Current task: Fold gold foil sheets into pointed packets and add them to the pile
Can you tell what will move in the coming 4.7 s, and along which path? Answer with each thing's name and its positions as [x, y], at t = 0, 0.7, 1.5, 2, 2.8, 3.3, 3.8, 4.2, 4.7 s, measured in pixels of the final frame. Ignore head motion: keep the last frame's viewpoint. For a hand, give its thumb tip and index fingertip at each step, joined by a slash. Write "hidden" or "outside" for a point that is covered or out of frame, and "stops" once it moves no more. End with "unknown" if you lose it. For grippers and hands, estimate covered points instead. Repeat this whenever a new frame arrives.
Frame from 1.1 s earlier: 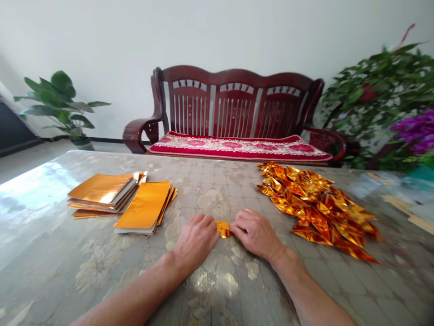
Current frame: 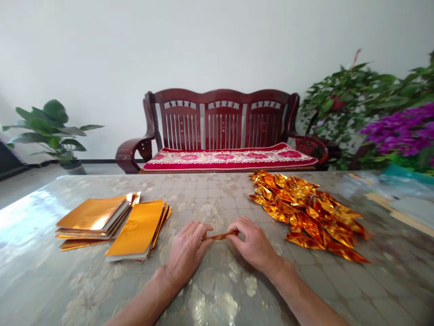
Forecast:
folded gold foil sheet: [220, 236] [221, 238] [219, 230] [219, 230] [219, 240] [218, 240] [220, 244] [223, 245] [220, 239]
left hand: [212, 237]/[212, 236] [217, 238]/[221, 240] [210, 233]/[210, 233] [209, 232]/[210, 235] [215, 239]/[218, 242] [214, 239]/[218, 242] [215, 237]/[218, 242] [223, 237]/[219, 239] [220, 234]/[213, 236]
right hand: [231, 233]/[230, 237] [226, 236]/[225, 224] [234, 225]/[235, 216] [230, 227]/[231, 221] [222, 237]/[220, 240] [222, 238]/[223, 243] [223, 237]/[223, 244] [224, 234]/[223, 238] [219, 240]/[215, 234]

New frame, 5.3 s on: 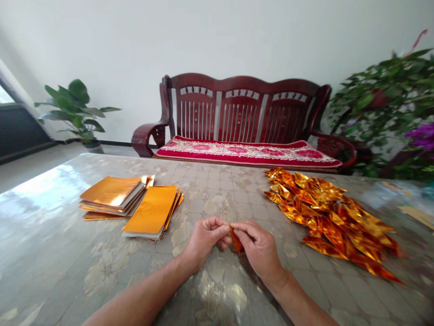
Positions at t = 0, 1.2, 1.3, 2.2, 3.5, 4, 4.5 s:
folded gold foil sheet: [235, 239] [236, 242] [235, 241] [229, 232] [231, 231] [232, 230] [231, 227]
left hand: [234, 225]/[229, 229] [228, 231]/[230, 236] [228, 231]/[229, 236] [230, 227]/[227, 230] [224, 227]/[223, 231] stops
right hand: [237, 228]/[230, 228] [236, 229]/[235, 233] [237, 228]/[236, 233] [236, 236]/[228, 228] [237, 228]/[238, 232] [238, 227]/[238, 227] [243, 224]/[239, 225]

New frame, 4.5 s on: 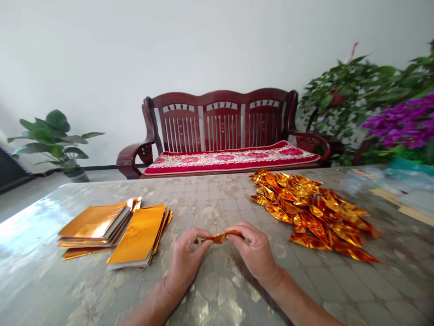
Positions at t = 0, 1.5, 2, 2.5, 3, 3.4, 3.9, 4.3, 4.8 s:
left hand: [211, 238]/[211, 239] [213, 237]/[211, 240] [213, 239]/[213, 241] [216, 241]/[220, 244] [214, 240]/[220, 240] [213, 240]/[219, 240] [213, 241]/[213, 238] [215, 240]/[216, 242] [213, 240]/[214, 242]
right hand: [229, 233]/[225, 234] [222, 242]/[219, 235] [227, 236]/[229, 237] [228, 235]/[226, 237] [226, 237]/[223, 237] [227, 238]/[221, 240] [225, 239]/[219, 242] [225, 238]/[224, 237] [228, 236]/[224, 240]

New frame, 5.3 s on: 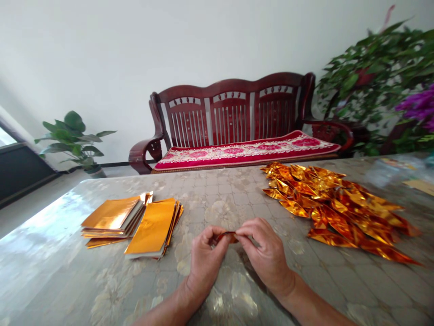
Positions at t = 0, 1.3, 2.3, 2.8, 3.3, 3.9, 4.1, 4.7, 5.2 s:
folded gold foil sheet: [231, 237] [223, 225] [235, 226] [225, 217] [224, 224] [227, 229] [229, 230] [232, 234] [233, 239]
left hand: [228, 235]/[229, 238] [223, 226]/[222, 221] [224, 228]/[231, 226] [216, 219]/[215, 222] [218, 220]/[214, 224] [222, 223]/[220, 227] [224, 225]/[222, 227] [234, 242]/[233, 238] [236, 237]/[231, 243]
right hand: [239, 232]/[238, 236] [235, 237]/[233, 233] [243, 219]/[241, 216] [252, 214]/[242, 210] [243, 227]/[239, 224] [249, 226]/[238, 224] [244, 227]/[239, 227] [239, 232]/[238, 231] [236, 233]/[232, 235]

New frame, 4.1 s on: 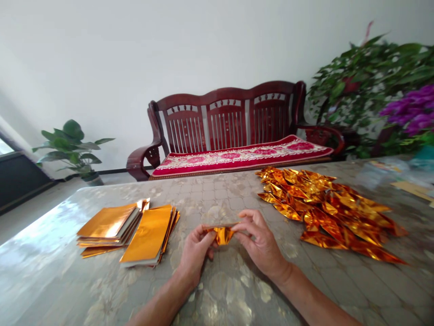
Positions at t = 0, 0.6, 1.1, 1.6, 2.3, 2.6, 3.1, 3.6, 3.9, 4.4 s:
folded gold foil sheet: [223, 235] [226, 239] [227, 244] [222, 243] [226, 244] [224, 258] [227, 256] [228, 256] [230, 258] [234, 256]
left hand: [218, 229]/[216, 232] [229, 247]/[228, 243] [230, 242]/[225, 248] [224, 244]/[225, 246] [218, 240]/[223, 240] [223, 243]/[225, 246] [224, 239]/[222, 244] [222, 239]/[222, 246] [219, 241]/[221, 234] [232, 255]/[235, 251]
right hand: [237, 232]/[233, 231] [233, 237]/[232, 235] [229, 238]/[226, 240] [232, 239]/[229, 245] [227, 243]/[224, 244] [226, 241]/[227, 233] [229, 245]/[226, 223] [233, 235]/[228, 238] [235, 236]/[233, 240] [236, 233]/[235, 238]

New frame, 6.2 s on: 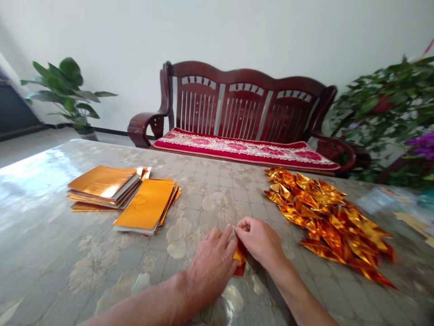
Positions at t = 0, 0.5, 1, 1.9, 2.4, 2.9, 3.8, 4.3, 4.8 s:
left hand: [239, 263]/[235, 258] [238, 266]/[235, 259] [235, 262]/[231, 258] [237, 258]/[233, 253] [232, 251]/[233, 246] [231, 242]/[232, 244] [230, 241]/[232, 239] [233, 251]/[233, 239] [232, 251]/[232, 239]
right hand: [241, 228]/[239, 231] [241, 228]/[240, 232] [242, 229]/[239, 233] [243, 234]/[236, 239] [244, 239]/[238, 245] [245, 242]/[240, 249] [249, 250]/[242, 249] [247, 247]/[240, 246] [243, 245]/[240, 255]

